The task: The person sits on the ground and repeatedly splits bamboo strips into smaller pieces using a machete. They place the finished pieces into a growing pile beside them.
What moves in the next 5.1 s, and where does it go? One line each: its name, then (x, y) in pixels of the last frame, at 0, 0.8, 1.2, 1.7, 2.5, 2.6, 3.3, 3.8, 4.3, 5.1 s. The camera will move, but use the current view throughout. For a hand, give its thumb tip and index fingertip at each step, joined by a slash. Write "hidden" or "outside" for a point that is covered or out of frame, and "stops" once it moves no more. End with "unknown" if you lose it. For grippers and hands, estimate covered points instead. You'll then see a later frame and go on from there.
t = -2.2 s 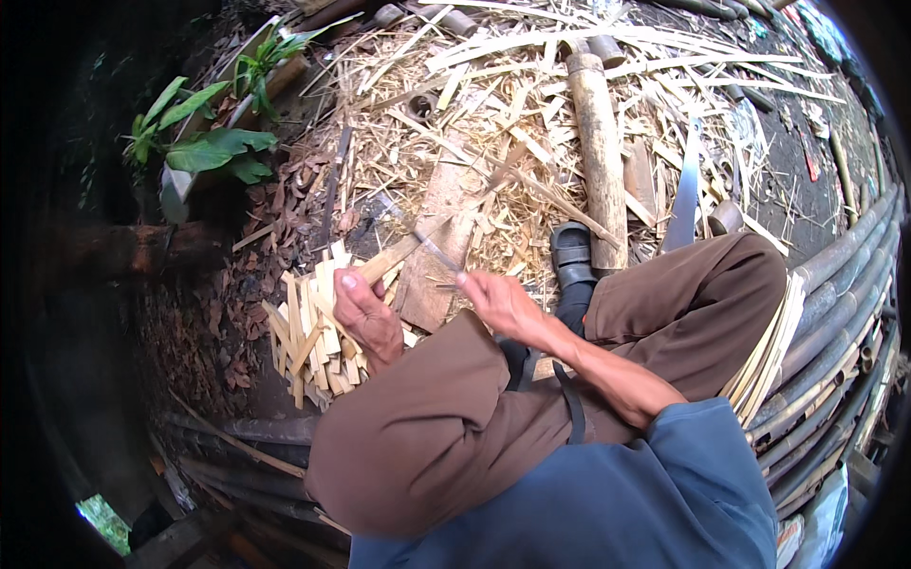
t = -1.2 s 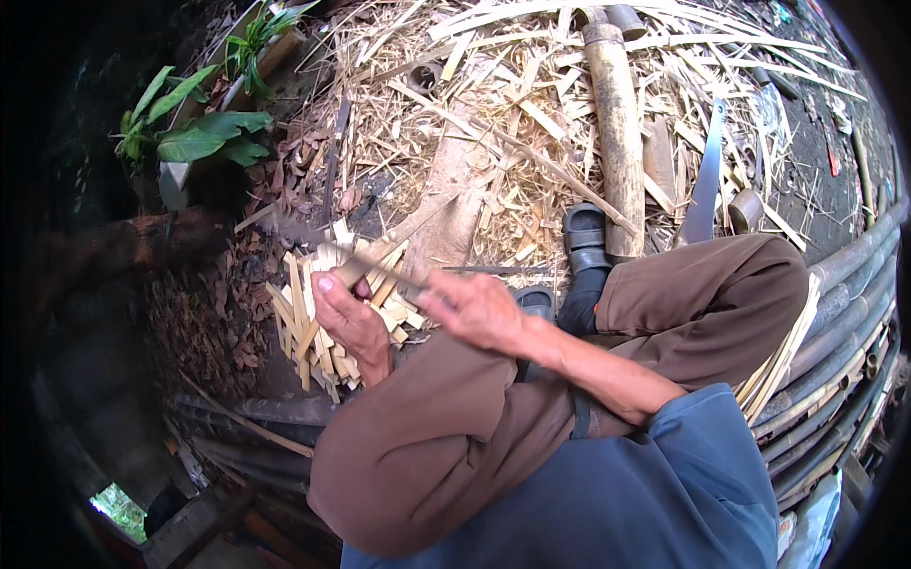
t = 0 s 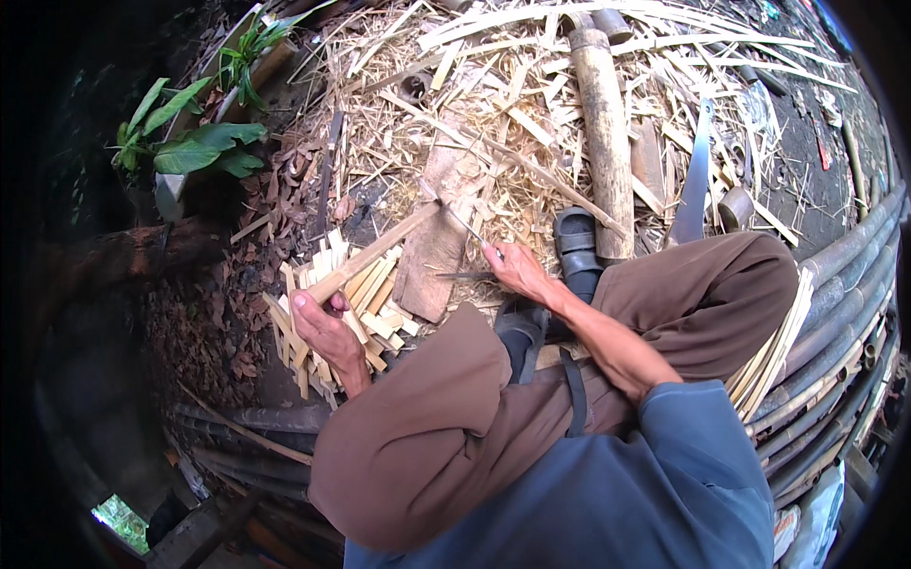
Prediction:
machete with black handle: (467, 228) (476, 209) (451, 201) (446, 225) (434, 206) (426, 194) (397, 199) (407, 174) (417, 201) (475, 155)
flat bamboo strip: (373, 252) (377, 228) (430, 216) (452, 225) (454, 214) (452, 209) (436, 213) (421, 201) (433, 211) (467, 162)
left hand: (295, 296)/(324, 298) (352, 219)/(340, 201) (451, 211)/(436, 204) (471, 230)/(458, 204) (468, 218)/(455, 199) (465, 219)/(452, 196) (458, 227)/(420, 190) (414, 269)/(400, 252) (368, 257)/(355, 237) (490, 106)/(477, 100)
right hand: (474, 258)/(483, 267) (494, 253)/(496, 224) (489, 247)/(472, 245) (481, 252)/(477, 281) (474, 263)/(456, 220) (474, 267)/(455, 218) (459, 256)/(452, 206) (453, 222)/(452, 180) (452, 229)/(455, 204) (490, 189)/(503, 186)

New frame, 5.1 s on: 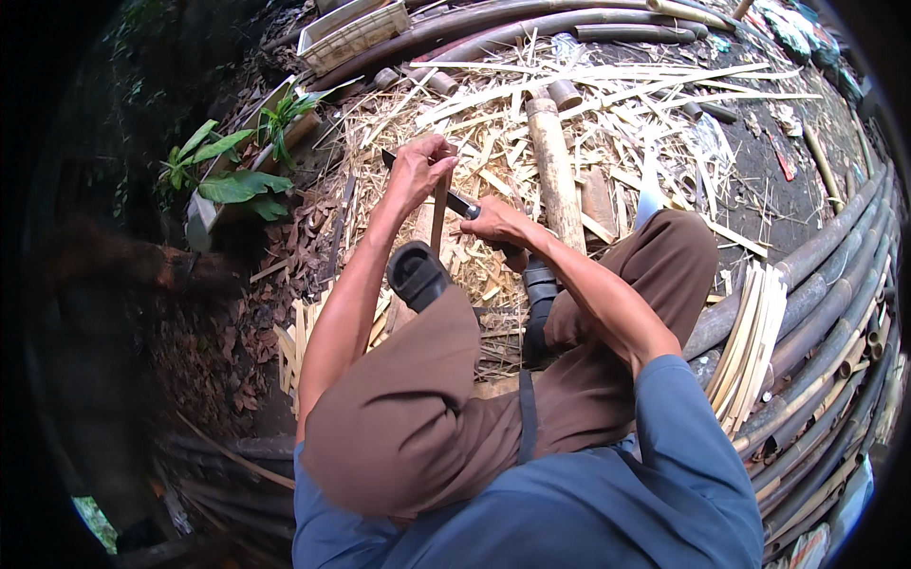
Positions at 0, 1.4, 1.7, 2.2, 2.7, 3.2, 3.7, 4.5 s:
machete with black handle: (453, 201) (429, 178) (415, 190) (473, 276) (423, 267) (428, 275) (413, 277) (467, 293)
flat bamboo strip: (441, 199) hidden hidden (437, 167) (352, 188) (377, 252) (386, 256) (362, 259)
left hand: (457, 157)/(449, 155) (465, 168)/(458, 160) (449, 174)/(442, 164) (435, 173)/(428, 174) (364, 205)/(350, 184) (304, 250)/(330, 241) (300, 263)/(331, 272) (276, 243)/(302, 260)
right hand: (464, 227)/(476, 227) (486, 243)/(499, 247) (479, 255)/(490, 260) (483, 289)/(491, 289) (463, 301)/(461, 285) (442, 303)/(458, 300) (436, 302)/(451, 310) (470, 298)/(480, 282)

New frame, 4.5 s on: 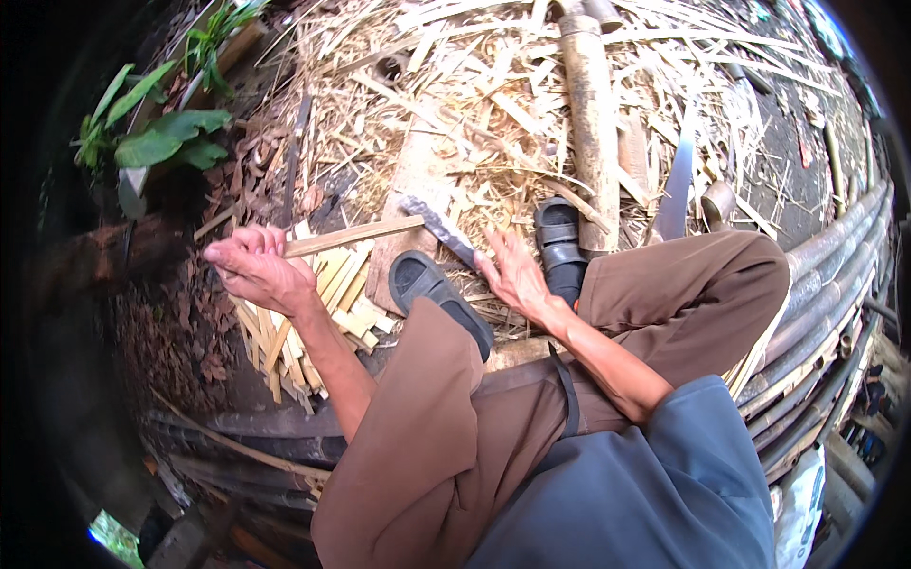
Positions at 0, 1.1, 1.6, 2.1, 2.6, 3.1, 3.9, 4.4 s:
machete with black handle: (450, 238) (450, 238) (450, 238) (450, 238) (450, 238) (450, 238) (467, 224) (444, 195)
flat bamboo strip: (339, 239) (345, 248) (324, 240) (340, 232) (340, 235) (299, 267) (337, 245) (420, 208)
thin pale bamboo strip: hidden (452, 195) (605, 73) (778, 321) (786, 316) hidden hidden hidden
left hand: (206, 244)/(249, 252) (247, 235)/(286, 201) (216, 261)/(263, 212) (219, 230)/(263, 191) (226, 234)/(270, 198) (209, 296)/(234, 259) (289, 247)/(328, 220) (398, 208)/(433, 211)
right hand: (474, 259)/(484, 236) (493, 238)/(494, 247) (663, 223)/(654, 209) (767, 361)/(756, 356) (772, 337)/(753, 325) (615, 174)/(625, 161) (488, 251)/(492, 222) (486, 242)/(474, 234)

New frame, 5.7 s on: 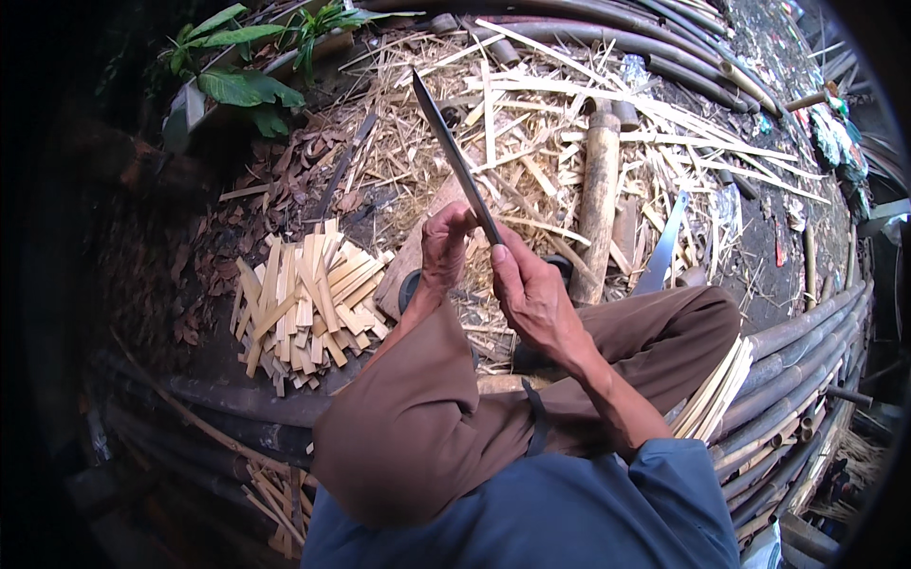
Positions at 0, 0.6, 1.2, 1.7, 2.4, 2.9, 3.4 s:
machete with black handle: (475, 199) (473, 182) (435, 188) (456, 173) (425, 215) (465, 188) (473, 202)
flat bamboo strip: (471, 220) (471, 210) (446, 217) (460, 205) (445, 218) (462, 185) (477, 184)
left hand: (455, 214)/(472, 228) (455, 214)/(476, 219) (394, 218)/(416, 209) (382, 208)/(399, 204) (406, 228)/(394, 194) (474, 138)/(457, 130) (496, 145)/(478, 150)
right hand: (493, 254)/(483, 221) (495, 255)/(488, 212) (473, 239)/(472, 200) (489, 217)/(490, 185) (459, 252)/(464, 227) (485, 229)/(490, 211) (490, 241)/(492, 231)

